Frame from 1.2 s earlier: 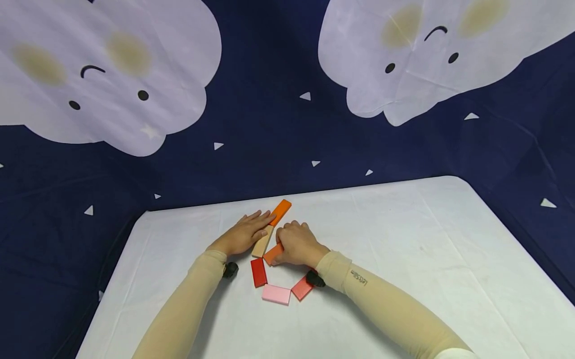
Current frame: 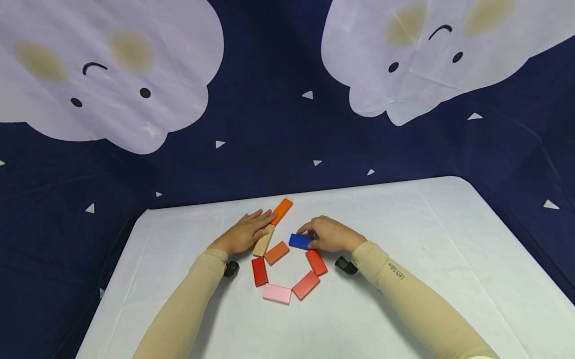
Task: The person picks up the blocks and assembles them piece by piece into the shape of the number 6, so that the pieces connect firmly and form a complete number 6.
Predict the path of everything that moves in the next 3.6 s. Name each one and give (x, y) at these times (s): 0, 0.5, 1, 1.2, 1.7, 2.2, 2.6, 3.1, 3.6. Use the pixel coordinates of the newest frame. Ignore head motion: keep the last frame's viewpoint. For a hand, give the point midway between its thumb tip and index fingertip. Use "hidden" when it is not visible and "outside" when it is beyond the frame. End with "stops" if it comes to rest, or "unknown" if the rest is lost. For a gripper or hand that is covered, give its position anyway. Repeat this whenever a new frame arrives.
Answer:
right hand: (304, 241) (302, 242) (295, 239) (285, 244) (281, 249) (297, 240) (306, 243) (306, 246) unknown

